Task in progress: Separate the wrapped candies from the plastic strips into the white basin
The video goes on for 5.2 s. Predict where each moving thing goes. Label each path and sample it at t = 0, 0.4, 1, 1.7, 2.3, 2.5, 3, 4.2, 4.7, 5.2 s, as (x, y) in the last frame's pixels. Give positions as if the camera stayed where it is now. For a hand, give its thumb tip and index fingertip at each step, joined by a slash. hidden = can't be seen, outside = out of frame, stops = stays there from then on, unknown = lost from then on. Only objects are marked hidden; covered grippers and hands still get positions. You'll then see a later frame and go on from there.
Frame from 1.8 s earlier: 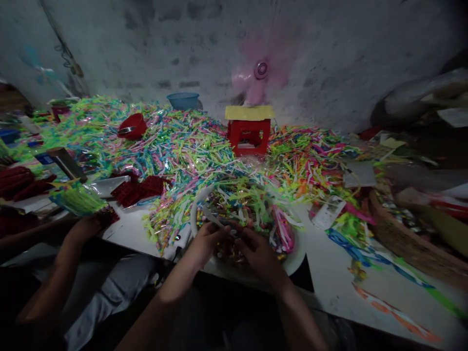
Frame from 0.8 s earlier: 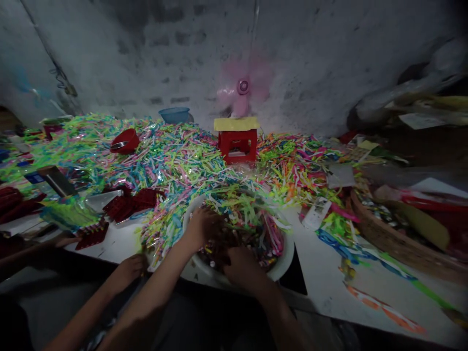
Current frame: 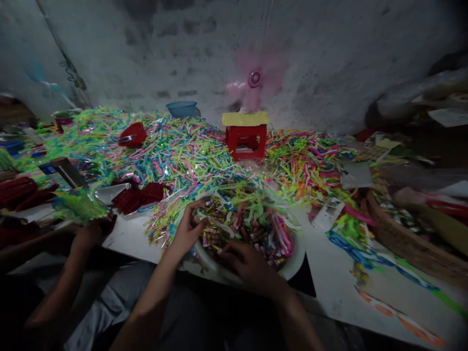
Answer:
pale green wrapped candy strip: (217, 224) (231, 230) (215, 222) (214, 230) (183, 211) hidden hidden hidden hidden hidden
yellow-green wrapped candy strip: hidden hidden hidden hidden hidden hidden (230, 231) (232, 218) (218, 216) (213, 221)
left hand: (207, 218)/(202, 205) (218, 234)/(218, 222) (230, 222)/(225, 213) (231, 233)/(233, 234) (193, 208)/(195, 202) (222, 225)/(226, 214) (227, 236)/(228, 215) (226, 220)/(230, 214) (230, 229)/(225, 216) (226, 222)/(223, 216)
right hand: (225, 251)/(222, 253) (240, 232)/(239, 229) (236, 238)/(231, 236) (233, 244)/(226, 236) (220, 250)/(231, 272) (224, 250)/(235, 271) (241, 241)/(235, 238) (258, 230)/(257, 233) (248, 235)/(247, 236) (245, 237)/(241, 233)

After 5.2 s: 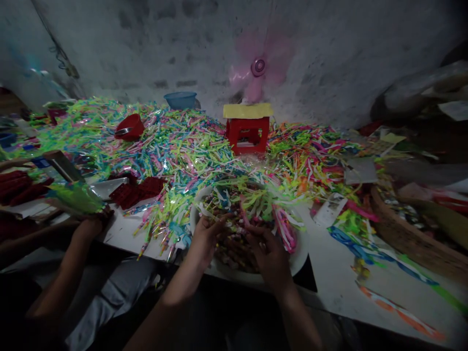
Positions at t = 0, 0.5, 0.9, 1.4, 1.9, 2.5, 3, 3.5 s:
yellow-green wrapped candy strip: (214, 217) (213, 218) (213, 219) (214, 221) (179, 191) hidden hidden hidden
light blue wrapped candy strip: hidden hidden hidden (223, 199) (223, 199) (223, 194) (223, 219) (219, 219)
left hand: (229, 218)/(225, 212) (228, 219)/(222, 212) (229, 219)/(222, 212) (230, 226)/(224, 218) (188, 194)/(191, 183) (213, 191)/(209, 189) (179, 219)/(180, 219) (226, 217)/(218, 209)
right hand: (247, 234)/(244, 229) (245, 236)/(243, 234) (242, 236)/(241, 236) (239, 239)/(234, 240) (225, 250)/(225, 252) (240, 237)/(231, 231) (244, 235)/(243, 234) (240, 238)/(242, 238)

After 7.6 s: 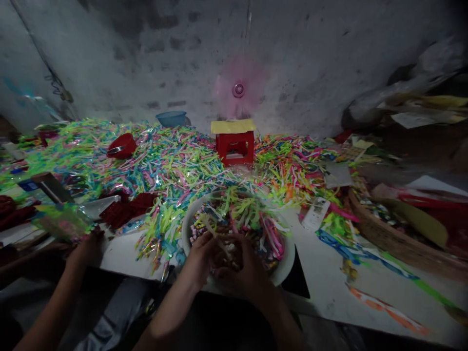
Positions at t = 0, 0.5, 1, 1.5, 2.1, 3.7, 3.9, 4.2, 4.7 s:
pale green wrapped candy strip: (219, 241) (204, 233) (202, 233) (206, 237) (172, 215) hidden hidden hidden hidden
light blue wrapped candy strip: hidden hidden hidden hidden hidden (201, 233) (201, 234) (202, 235) (187, 231)
right hand: (222, 260)/(226, 239) (228, 252)/(227, 252) (227, 253)/(225, 250) (227, 253)/(229, 260) (214, 268)/(217, 265) (227, 253)/(223, 249) (227, 254)/(222, 250) (227, 254)/(221, 250) (217, 262)/(214, 259)

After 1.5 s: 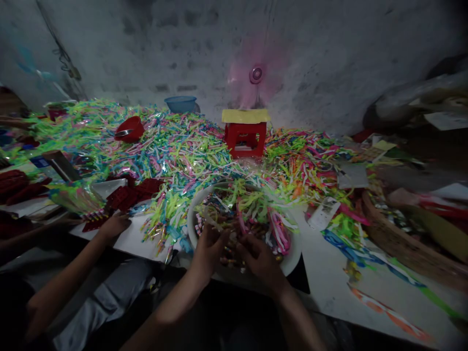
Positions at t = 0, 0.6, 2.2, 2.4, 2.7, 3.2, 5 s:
pale green wrapped candy strip: (213, 225) (179, 201) hidden hidden hidden hidden hidden
light blue wrapped candy strip: hidden hidden (207, 221) (207, 222) (207, 223) (194, 218) hidden
left hand: (231, 228)/(224, 219) (191, 207)/(190, 200) (217, 216)/(214, 209) (218, 217)/(217, 211) (218, 219)/(218, 214) (207, 219)/(207, 211) unknown
right hand: (233, 243)/(234, 250) (218, 255)/(220, 253) (232, 243)/(228, 239) (232, 244)/(227, 239) (232, 244)/(226, 239) (222, 251)/(218, 247) (242, 235)/(243, 243)

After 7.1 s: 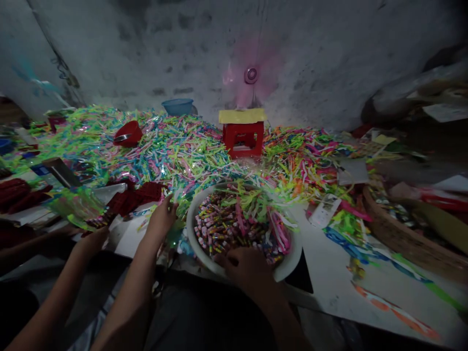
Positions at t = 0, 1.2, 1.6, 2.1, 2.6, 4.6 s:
pink wrapped candy strip: hidden (207, 209) (215, 217) (203, 221) (200, 220) hidden
left hand: (179, 204)/(176, 195) (209, 211)/(207, 210) (221, 222)/(218, 211) (217, 219)/(217, 213) (216, 221)/(213, 216) (220, 220)/(219, 217)
right hand: (216, 255)/(229, 273) (245, 236)/(240, 233) (235, 241)/(229, 233) (230, 244)/(227, 245) (228, 246)/(227, 247) (246, 236)/(251, 239)

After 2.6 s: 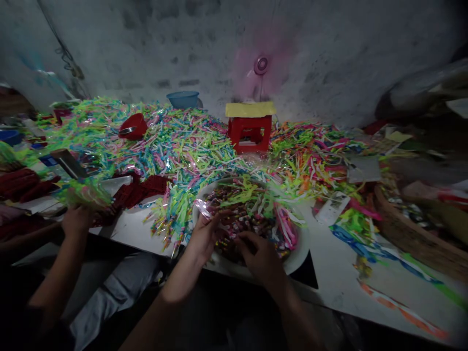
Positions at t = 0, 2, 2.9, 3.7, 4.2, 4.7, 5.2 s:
pale yellow wrapped candy strip: hidden (215, 213) (215, 218) (174, 189) hidden hidden hidden
pale green wrapped candy strip: hidden hidden hidden hidden (241, 193) (235, 212) (231, 231)
left hand: (224, 214)/(220, 209) (227, 214)/(226, 211) (234, 220)/(235, 219) (184, 193)/(180, 185) (241, 195)/(241, 196) (224, 216)/(228, 223) (201, 217)/(201, 214)
right hand: (235, 239)/(233, 240) (254, 230)/(259, 233) (239, 236)/(235, 234) (229, 245)/(229, 242) (237, 237)/(235, 236) (258, 227)/(262, 215) (253, 230)/(250, 236)

